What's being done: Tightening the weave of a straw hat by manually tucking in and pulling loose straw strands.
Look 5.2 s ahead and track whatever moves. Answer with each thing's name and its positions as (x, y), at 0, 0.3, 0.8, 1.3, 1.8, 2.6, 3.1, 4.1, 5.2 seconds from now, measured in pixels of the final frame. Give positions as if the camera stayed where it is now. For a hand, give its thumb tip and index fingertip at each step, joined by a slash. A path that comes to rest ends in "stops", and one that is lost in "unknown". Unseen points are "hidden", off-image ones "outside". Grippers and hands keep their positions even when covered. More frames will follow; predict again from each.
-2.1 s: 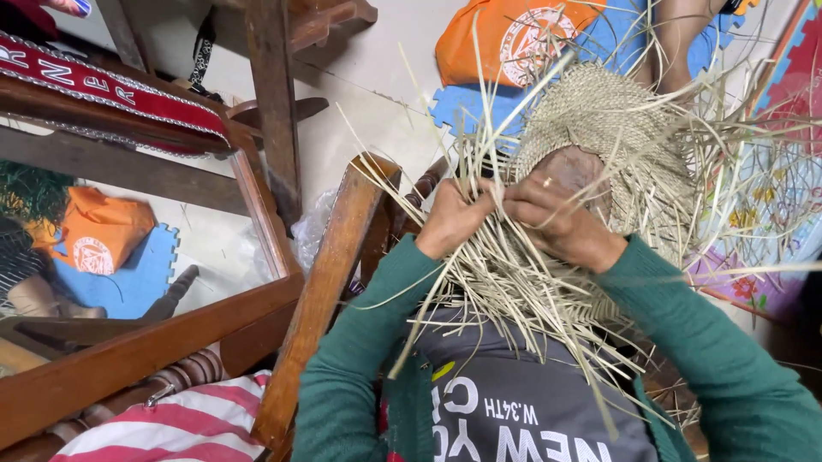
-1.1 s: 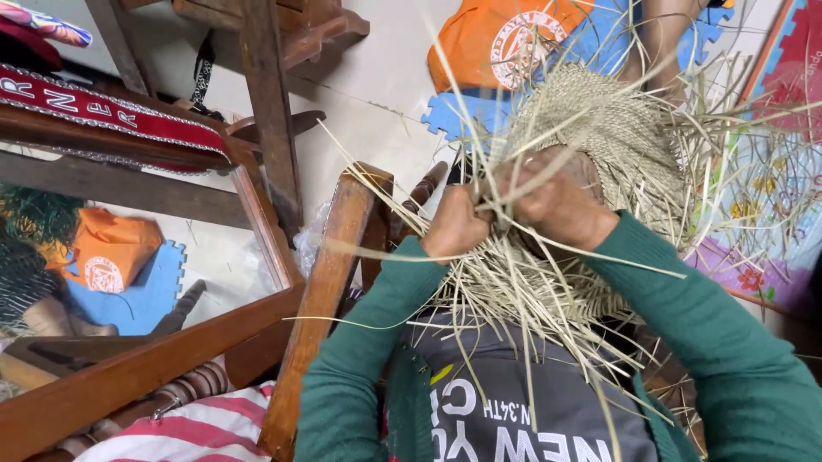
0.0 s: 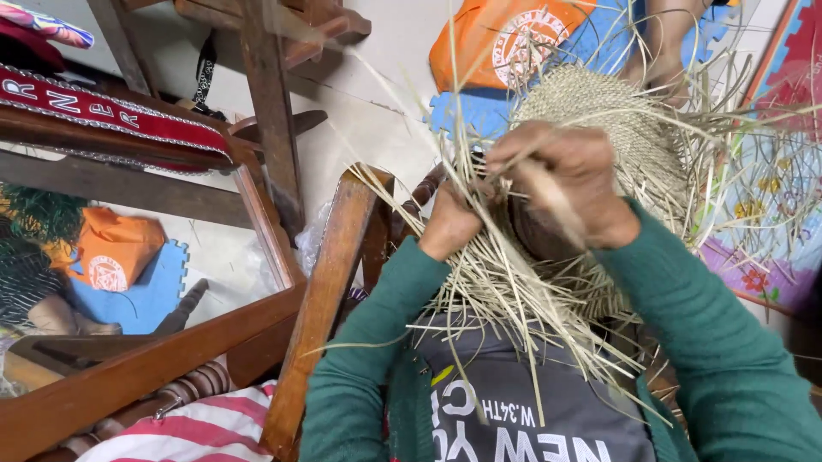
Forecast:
left hand: (493, 209)/(493, 206) (497, 202)/(496, 205) (494, 192)/(494, 209) (499, 190)/(499, 201) (500, 187)/(486, 204) (482, 200)/(488, 207) (486, 204)/(490, 205) (486, 197)/(491, 195) (493, 198)/(498, 197)
right hand: (495, 177)/(494, 176) (505, 191)/(503, 180) (516, 214)/(514, 216) (522, 306)/(512, 334) (529, 208)/(532, 211) (522, 224)/(512, 200) (506, 224)/(497, 211) (502, 179)/(498, 174) (514, 204)/(515, 208)

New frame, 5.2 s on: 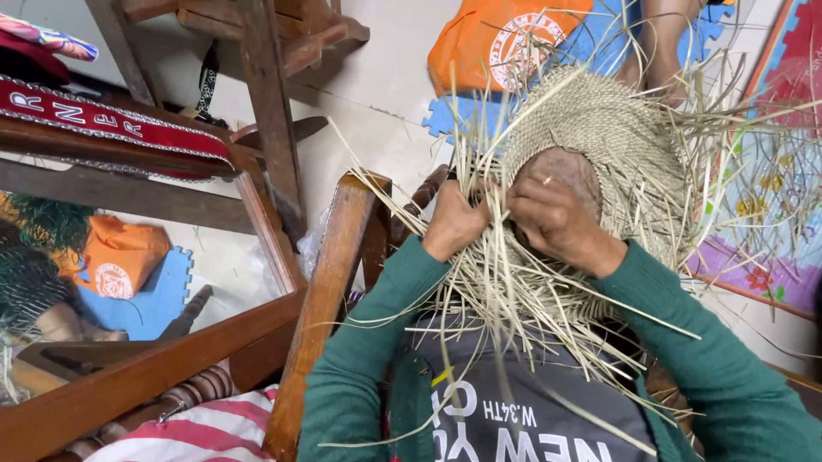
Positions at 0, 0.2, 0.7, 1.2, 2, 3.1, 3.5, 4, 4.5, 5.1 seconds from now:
left hand: (490, 201)/(495, 200) (500, 217)/(495, 206) (499, 201)/(493, 200) (501, 204)/(496, 189) (504, 196)/(506, 191) (503, 187)/(493, 195) (500, 207)/(491, 213) (487, 209)/(484, 208) (474, 203)/(479, 215) (472, 204)/(479, 215)
right hand: (512, 206)/(513, 211) (496, 194)/(502, 195) (501, 283)/(489, 255) (720, 349)/(673, 341) (509, 190)/(505, 188) (475, 238)/(467, 247) (419, 366)/(418, 376) (487, 402)/(440, 350) (523, 234)/(528, 214) (504, 231)/(515, 204)

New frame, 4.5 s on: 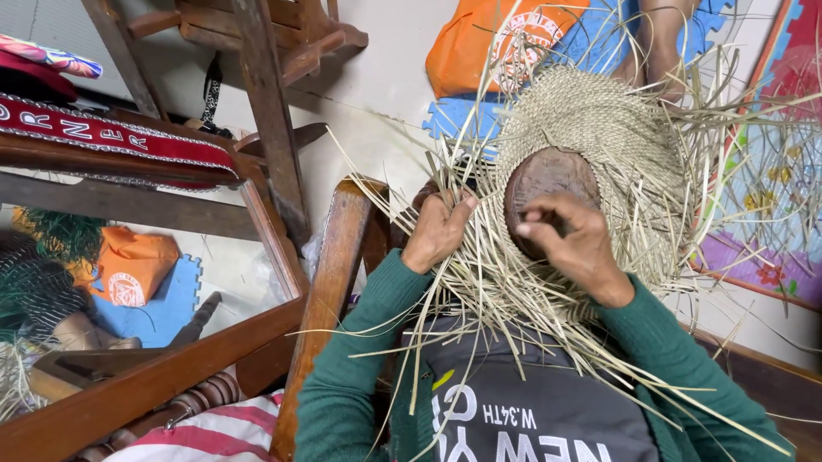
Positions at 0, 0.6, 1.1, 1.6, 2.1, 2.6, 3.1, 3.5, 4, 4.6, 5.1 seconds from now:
left hand: (468, 203)/(474, 215) (466, 204)/(474, 215) (468, 206)/(480, 208) (470, 200)/(481, 197) (476, 201)/(482, 202) (475, 199)/(484, 196) (493, 206)/(486, 203) (491, 202)/(484, 207) (489, 201)/(489, 209) (457, 190)/(457, 184) (389, 242)/(391, 239)
right hand: (519, 233)/(523, 213) (499, 231)/(509, 203) (484, 216)/(482, 210) (488, 189)/(489, 188) (490, 207)/(487, 206) (496, 183)/(498, 179) (488, 173)/(497, 182) (507, 188)/(505, 180) (509, 243)/(502, 245) (501, 192)/(499, 173) (490, 219)/(486, 205)

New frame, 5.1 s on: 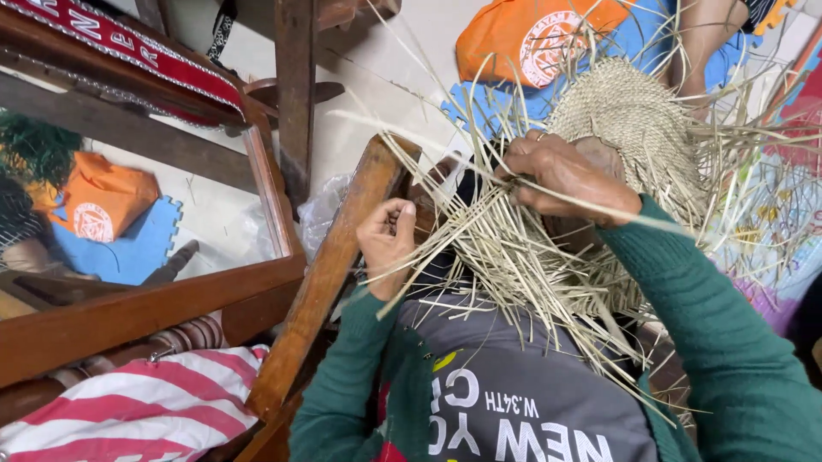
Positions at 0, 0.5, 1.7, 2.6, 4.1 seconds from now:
left hand: (410, 208)/(413, 205) (467, 257)/(466, 260) (522, 189)/(500, 173) (456, 215)/(431, 192) (452, 216)/(454, 220)
right hand: (516, 202)/(515, 188) (502, 183)/(506, 185) (524, 151)/(522, 160) (542, 132)/(538, 130) (503, 196)/(502, 187)

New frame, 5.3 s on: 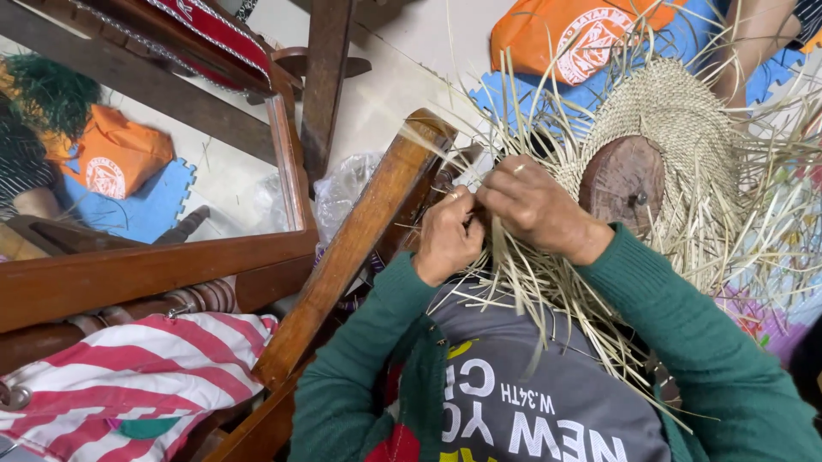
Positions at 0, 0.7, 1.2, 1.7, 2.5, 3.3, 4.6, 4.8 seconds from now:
left hand: (478, 218)/(485, 214) (483, 207)/(491, 209) (487, 208)/(492, 204) (488, 216)/(492, 216) (496, 203)/(496, 218) (489, 200)/(494, 203) (497, 204)/(504, 206) (498, 203)/(503, 209)
right hand: (488, 185)/(480, 196) (495, 212)/(490, 213) (490, 187)/(491, 189) (484, 181)/(483, 191) (519, 197)/(522, 212) (501, 216)/(495, 218) (507, 192)/(505, 190) (513, 205)/(508, 202)

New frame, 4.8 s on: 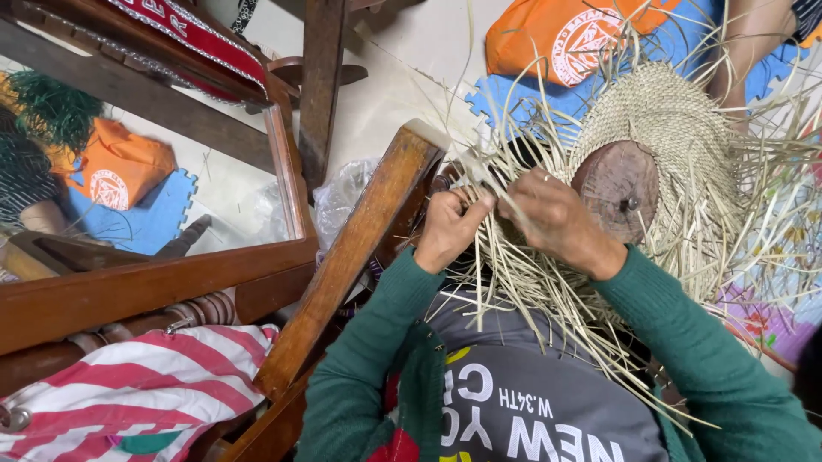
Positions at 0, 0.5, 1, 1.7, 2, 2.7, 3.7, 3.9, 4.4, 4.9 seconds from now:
left hand: (490, 206)/(496, 211) (494, 207)/(488, 219) (490, 204)/(489, 213) (503, 201)/(501, 208) (505, 207)/(496, 201) (500, 213)/(504, 211) (497, 195)/(507, 201) (498, 206)/(488, 226) (504, 201)/(504, 202) (499, 195)/(502, 204)
right hand: (504, 207)/(500, 205) (500, 207)/(495, 207) (498, 188)/(495, 192) (500, 185)/(497, 179) (515, 199)/(511, 193) (498, 210)/(499, 224) (528, 207)/(506, 210) (506, 183)/(502, 186) (518, 194)/(514, 188) (530, 213)/(525, 211)

